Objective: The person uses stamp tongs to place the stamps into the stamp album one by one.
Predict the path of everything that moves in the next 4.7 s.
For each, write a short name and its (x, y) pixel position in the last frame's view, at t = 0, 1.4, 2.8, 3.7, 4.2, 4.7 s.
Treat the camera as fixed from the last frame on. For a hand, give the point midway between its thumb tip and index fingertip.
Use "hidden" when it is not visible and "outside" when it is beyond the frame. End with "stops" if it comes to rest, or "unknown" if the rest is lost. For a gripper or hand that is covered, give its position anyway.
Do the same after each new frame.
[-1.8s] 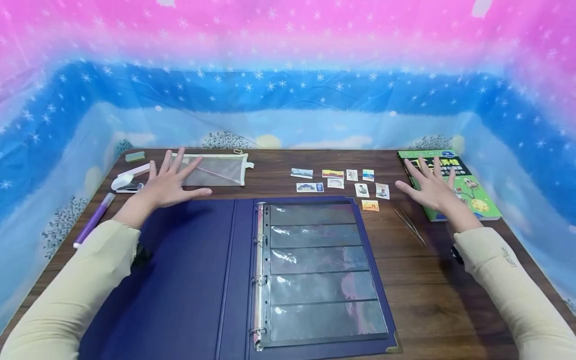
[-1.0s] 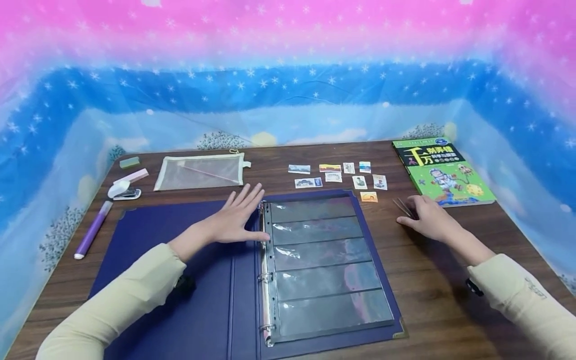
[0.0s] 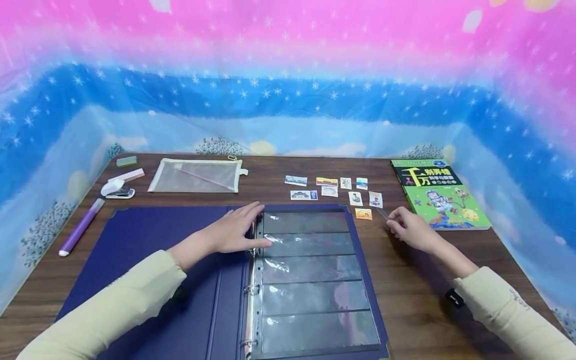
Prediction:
metal stamp tongs: (385, 217) (379, 213) (303, 197) (293, 203) (293, 211) (295, 214)
orange stamp: (364, 214) (362, 213) (291, 200) (281, 207) (280, 215) (281, 223)
right hand: (380, 219) (373, 213) (300, 199) (289, 204) (290, 207) (292, 210)

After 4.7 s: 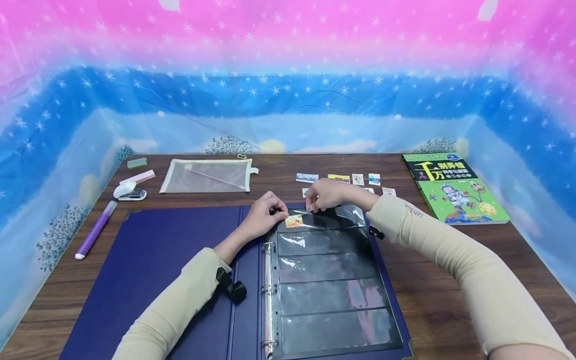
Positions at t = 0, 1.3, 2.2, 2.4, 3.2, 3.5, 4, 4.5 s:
metal stamp tongs: (308, 212) (329, 186) (336, 188) (336, 188) (331, 193) (334, 200) (334, 201) (337, 207)
wide white and dark blue stamp: (306, 192) (306, 192) (306, 192) (317, 194) (311, 201) (313, 205) (314, 205) (319, 218)
right hand: (305, 208) (322, 185) (329, 187) (330, 188) (327, 188) (329, 194) (329, 196) (333, 203)

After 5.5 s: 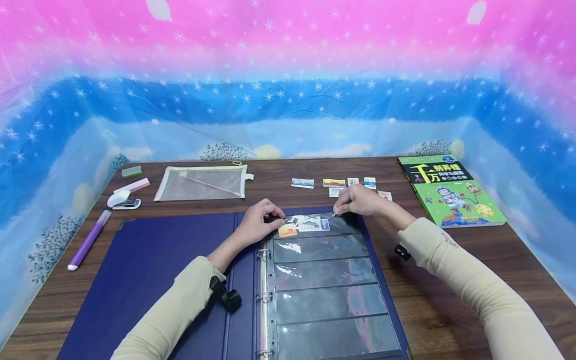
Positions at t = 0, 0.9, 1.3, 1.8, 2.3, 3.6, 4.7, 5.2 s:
metal stamp tongs: (333, 215) (346, 186) (353, 187) (353, 190) (349, 188) (341, 194) (348, 204) (351, 210)
white stamp with grey picture: (335, 192) (335, 192) (335, 192) (335, 192) (335, 192) (327, 198) (334, 211) (338, 218)
right hand: (327, 210) (340, 186) (346, 185) (347, 187) (344, 186) (337, 191) (343, 199) (346, 205)

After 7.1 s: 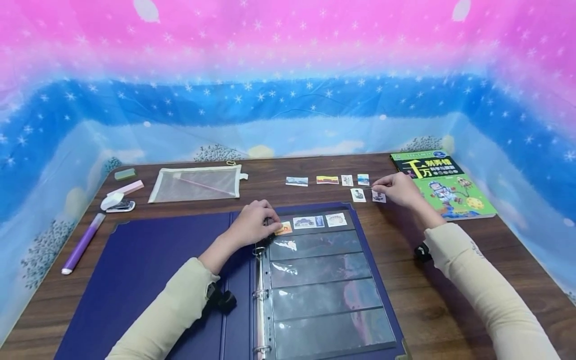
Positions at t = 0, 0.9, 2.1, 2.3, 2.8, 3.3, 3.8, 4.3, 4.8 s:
metal stamp tongs: (370, 188) (368, 191) (315, 207) (309, 217) (298, 229) (295, 236) (296, 236) (300, 230) (316, 182)
white stamp with green figure: (358, 195) (357, 196) (301, 215) (295, 225) (286, 239) (281, 248) stops
left hand: (277, 225) (279, 245) (283, 238) stops
right hand: (364, 187) (363, 189) (312, 204) (305, 215) (294, 226) (293, 231) (291, 231) (296, 224) (311, 184)

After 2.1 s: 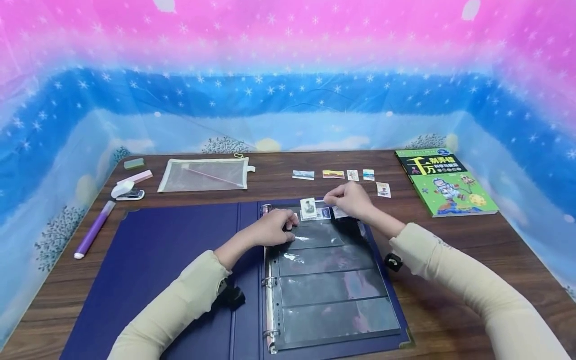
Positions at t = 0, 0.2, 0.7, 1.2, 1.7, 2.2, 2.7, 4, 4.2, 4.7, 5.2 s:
metal stamp tongs: (322, 201) (316, 210) (305, 222) (302, 229) (304, 228) (307, 222) (323, 177) (322, 175) (325, 175) (328, 209) (327, 222)
white stamp with green figure: (309, 208) (302, 217) (294, 231) (289, 239) stops
wide pale blue landscape stamp: (303, 175) (303, 175) (303, 175) (303, 175) (303, 175) (303, 175) (303, 175) (304, 176) (307, 177) (309, 213) (310, 229)
right hand: (319, 197) (312, 208) (302, 218) (300, 223) (299, 224) (304, 217) (318, 178) (316, 174) (320, 174) (322, 204) (322, 217)

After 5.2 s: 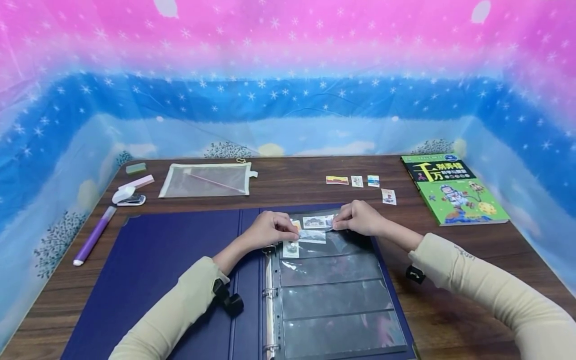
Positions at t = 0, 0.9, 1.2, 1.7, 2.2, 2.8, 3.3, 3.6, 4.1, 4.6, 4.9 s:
metal stamp tongs: (330, 229) (335, 231) (335, 232) (334, 233) (347, 208) (371, 181) (369, 180) (367, 180) (373, 173) (352, 196) (350, 215)
small pale upright stamp: (356, 181) (356, 181) (356, 181) (356, 181) (356, 181) (356, 181) (356, 181) (357, 183) (362, 176) (341, 204) (340, 223)
right hand: (325, 223) (327, 225) (328, 226) (327, 227) (343, 203) (365, 178) (362, 178) (361, 178) (368, 171) (349, 193) (346, 210)

